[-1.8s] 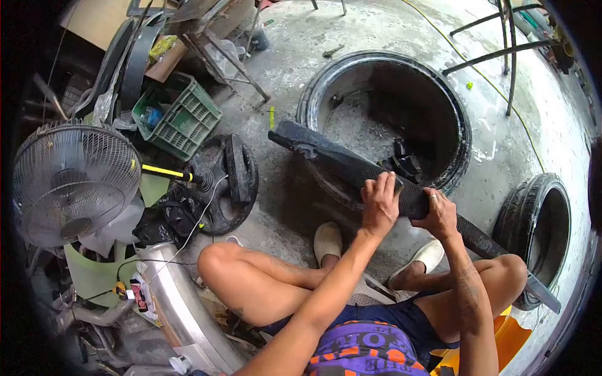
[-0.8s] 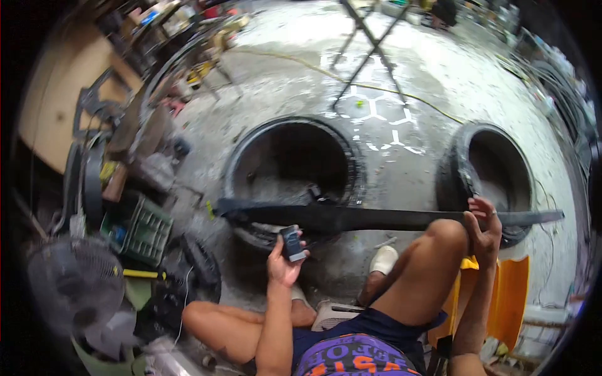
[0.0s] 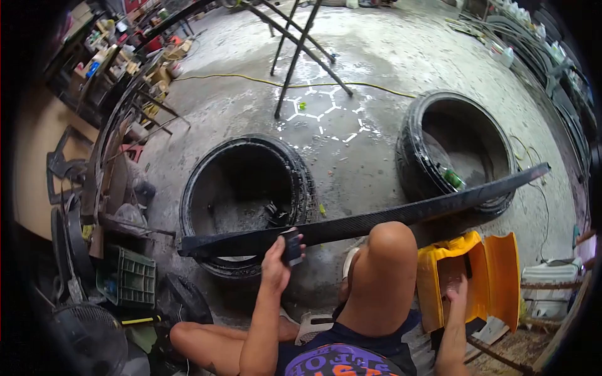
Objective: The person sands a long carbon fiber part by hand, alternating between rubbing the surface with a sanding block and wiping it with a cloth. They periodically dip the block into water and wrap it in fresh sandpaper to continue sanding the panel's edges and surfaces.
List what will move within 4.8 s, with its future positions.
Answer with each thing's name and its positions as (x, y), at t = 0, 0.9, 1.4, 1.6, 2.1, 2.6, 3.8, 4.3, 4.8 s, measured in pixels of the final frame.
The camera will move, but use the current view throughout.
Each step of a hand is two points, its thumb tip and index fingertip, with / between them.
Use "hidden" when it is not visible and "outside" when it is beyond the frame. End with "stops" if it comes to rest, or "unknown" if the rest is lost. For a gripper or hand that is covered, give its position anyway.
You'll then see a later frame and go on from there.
long black carbon fiber part: (353, 227) (317, 222) (323, 211) (324, 222) (327, 238) (325, 242) (327, 221) (332, 225) (331, 229)
small gray sanding block: (292, 247) (200, 272) (196, 284) (176, 285) (208, 275) (181, 273) (184, 287) (191, 264) (198, 260)
dark sandpaper piece: (292, 245) (199, 270) (195, 282) (176, 284) (208, 273) (180, 271) (183, 286) (191, 263) (198, 259)
left hand: (280, 236)/(293, 229) (187, 269)/(195, 263) (183, 280)/(191, 276) (173, 277)/(174, 278) (214, 271)/(206, 272) (185, 264)/(182, 267) (178, 280)/(184, 283) (193, 260)/(189, 261) (199, 254)/(195, 257)
right hand: (460, 272)/(454, 271) (232, 263)/(215, 235) (231, 255)/(216, 232) (242, 269)/(229, 243) (246, 276)/(234, 255) (246, 276)/(233, 257) (247, 267)/(244, 251) (239, 273)/(240, 253) (242, 269)/(244, 252)

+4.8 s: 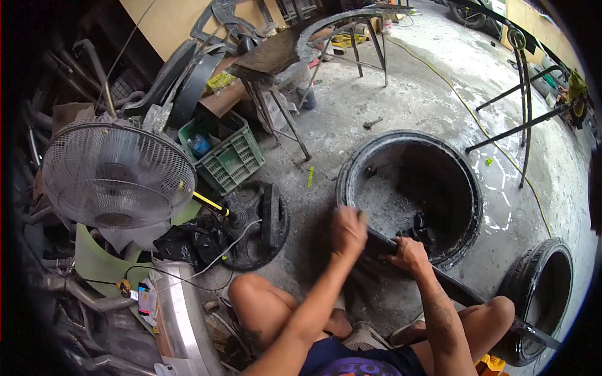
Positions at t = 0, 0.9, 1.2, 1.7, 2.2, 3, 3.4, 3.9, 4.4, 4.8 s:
long black carbon fiber part: (435, 274) (433, 276) (431, 275) (415, 269) (417, 269) (418, 268) (423, 271) (437, 277) (445, 285) (448, 287)
small gray sanding block: (357, 217) (328, 199) (332, 197) (328, 200) (333, 200) (329, 208) (319, 206) (369, 224) (359, 216) (372, 218)
dark sandpaper piece: (358, 216) (329, 198) (333, 196) (329, 200) (334, 200) (330, 207) (319, 205) (370, 223) (360, 215) (374, 217)
left hand: (364, 214)/(356, 212) (339, 196)/(328, 206) (342, 198)/(326, 202) (338, 202)/(324, 209) (343, 202)/(327, 204) (333, 200)/(325, 215) (325, 198)/(320, 203) (378, 225)/(369, 217) (371, 217)/(362, 214) (389, 224)/(380, 221)
right hand: (384, 257)/(395, 244) (383, 257)/(393, 243) (384, 258)/(393, 247) (342, 233)/(350, 224) (344, 233)/(350, 223) (344, 232)/(351, 221) (342, 235)/(352, 218) (423, 286)/(427, 265) (440, 296)/(446, 279) (445, 297)/(452, 284)

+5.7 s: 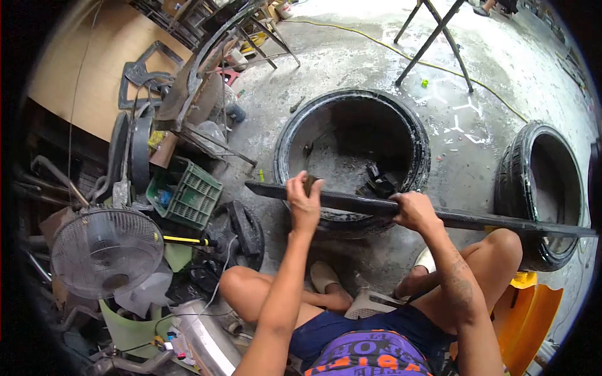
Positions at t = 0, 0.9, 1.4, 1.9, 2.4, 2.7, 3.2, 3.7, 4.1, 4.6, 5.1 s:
long black carbon fiber part: (404, 211) (405, 206) (405, 204) (418, 208) (424, 209) (421, 209) (420, 208) (426, 209) (427, 210) (411, 212) (411, 223)
small gray sanding block: (309, 184) (327, 184) (341, 185) (399, 195) (390, 190) (410, 199) (372, 188) (356, 182) (362, 181) (376, 196) (388, 219)
dark sandpaper piece: (309, 182) (328, 182) (342, 184) (401, 193) (391, 189) (411, 198) (373, 186) (356, 180) (363, 180) (377, 194) (389, 217)
left hand: (320, 180)/(306, 174) (335, 181)/(329, 177) (347, 183)/(339, 179) (407, 196)/(399, 189) (398, 191)/(389, 185) (405, 193)/(395, 186) (383, 190)/(374, 184) (366, 180)/(359, 180) (380, 182)/(372, 185) (383, 195)/(371, 197) (394, 221)/(384, 219)
right hand: (389, 218)/(394, 204) (383, 211)/(393, 199) (381, 208)/(390, 195) (409, 220)/(411, 197) (408, 215)/(412, 200) (411, 211)/(414, 200) (418, 218)/(423, 202) (414, 219)/(422, 203) (417, 218)/(424, 204) (417, 220)/(420, 201) (423, 231)/(420, 210)

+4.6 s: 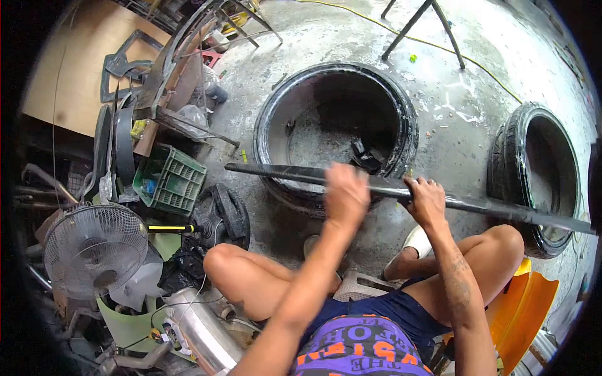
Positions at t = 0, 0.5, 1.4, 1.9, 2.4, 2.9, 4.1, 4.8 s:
long black carbon fiber part: (397, 191) (397, 202) (374, 191) (370, 194) (361, 193) (365, 194) (377, 197) (372, 197)
small gray sanding block: (357, 174) (372, 199) (334, 192) (302, 186) (248, 177) (315, 187) (338, 179) (300, 174)
dark sandpaper piece: (358, 172) (373, 197) (333, 190) (303, 184) (248, 175) (315, 185) (338, 177) (301, 172)
left hand: (365, 174)/(352, 175) (378, 201)/(367, 199) (338, 189)/(327, 183) (311, 182)/(301, 182) (253, 172)/(247, 176) (322, 185)/(310, 185) (341, 178)/(332, 179) (306, 170)/(299, 172)
right hand: (404, 200)/(407, 179) (411, 211)/(407, 189) (373, 192)/(369, 174) (373, 195)/(369, 179) (374, 194)/(370, 179) (373, 196)/(369, 183) (370, 195)/(368, 181) (368, 191)/(367, 183)

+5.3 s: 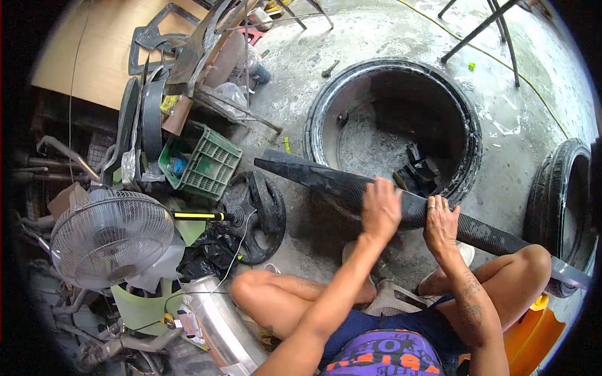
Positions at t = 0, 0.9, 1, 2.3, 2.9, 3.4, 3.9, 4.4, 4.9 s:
long black carbon fiber part: (421, 212) (413, 210) (415, 209) (427, 214) (423, 210) (429, 212) (462, 235) (462, 235) (451, 223)
small gray sanding block: (391, 190) (383, 192) (359, 185) (327, 172) (398, 205) (313, 206) (387, 246) (342, 212) (340, 181)
dark sandpaper piece: (392, 188) (383, 190) (359, 183) (328, 170) (399, 203) (312, 202) (392, 239) (486, 174) (460, 177)
left hand: (394, 187)/(383, 187) (392, 194)/(381, 188) (364, 182)/(354, 180) (336, 170)/(330, 172) (386, 197)/(377, 195) (295, 193)/(307, 189) (375, 219)/(399, 220) (344, 206)/(343, 204) (347, 186)/(336, 172)
right hand: (432, 214)/(431, 202) (434, 217)/(433, 202) (433, 214)/(432, 202) (432, 212)/(431, 201) (434, 214)/(431, 198) (431, 218)/(431, 190) (403, 237)/(409, 228) (492, 173)/(498, 170) (448, 196)/(458, 181)

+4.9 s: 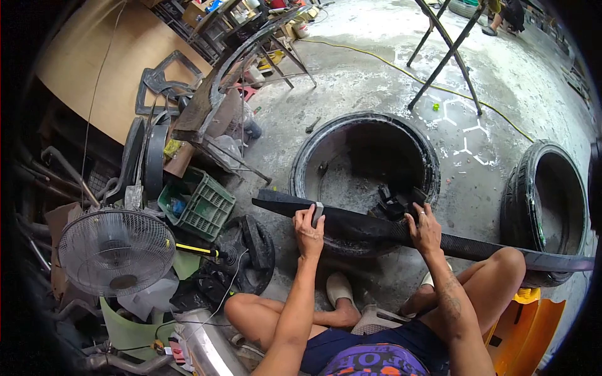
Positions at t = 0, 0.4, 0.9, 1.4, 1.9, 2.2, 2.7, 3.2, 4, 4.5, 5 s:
long black carbon fiber part: (409, 235) (404, 235) (392, 231) (387, 232) (388, 237) (377, 230) (363, 235) (378, 235) (387, 242) (382, 241) (367, 225)
small gray sanding block: (317, 213) (383, 228) (250, 209) (249, 206) (329, 253) (343, 259) (350, 261) (355, 261) (354, 268) (360, 267) (362, 264)
dark sandpaper piece: (417, 199) (423, 195) (422, 194) (418, 195) (415, 203) (419, 193) (414, 194) (405, 210) (402, 220) (400, 215) (412, 189)
left hand: (323, 217)/(313, 206) (384, 237)/(380, 225) (254, 208)/(248, 207) (251, 206)/(245, 207) (324, 252)/(324, 250) (340, 255)/(338, 255) (347, 257)/(345, 257) (352, 257)/(350, 255) (361, 268)/(352, 267) (365, 270)/(358, 270) (363, 261)/(359, 263)
right hand: (408, 216)/(416, 204) (411, 215)/(419, 198) (413, 215)/(419, 198) (399, 227)/(415, 199) (401, 227)/(413, 204) (419, 203)/(419, 190) (416, 224)/(413, 198) (410, 240)/(397, 211) (409, 258)/(399, 216) (408, 255)/(399, 216) (415, 228)/(410, 194)

